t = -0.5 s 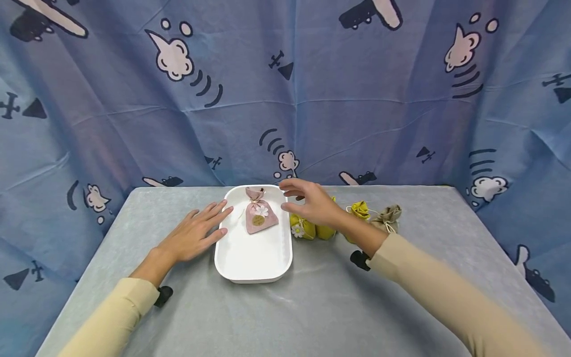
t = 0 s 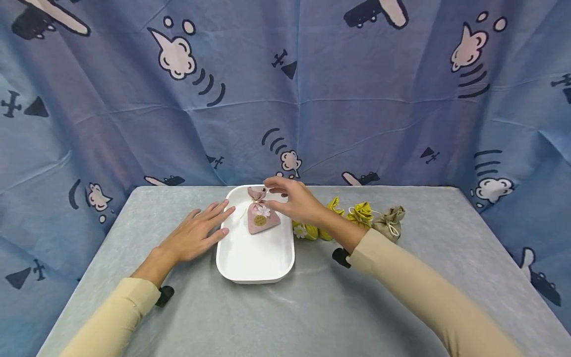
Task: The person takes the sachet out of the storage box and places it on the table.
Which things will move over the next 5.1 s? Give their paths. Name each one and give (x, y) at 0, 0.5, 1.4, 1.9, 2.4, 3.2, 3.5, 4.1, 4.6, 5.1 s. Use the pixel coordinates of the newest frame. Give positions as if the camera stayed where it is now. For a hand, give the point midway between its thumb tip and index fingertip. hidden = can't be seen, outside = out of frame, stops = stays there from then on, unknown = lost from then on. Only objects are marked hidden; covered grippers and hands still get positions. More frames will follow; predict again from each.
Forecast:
pink fabric sachet with white flower: (261, 215) (261, 215) (261, 216) (261, 217) (261, 222) (263, 223) (271, 219) (303, 227) (314, 240) (315, 249)
right hand: (275, 194) (270, 191) (263, 195) (262, 199) (265, 203) (268, 202) (276, 196) (311, 206) (326, 220) (327, 231)

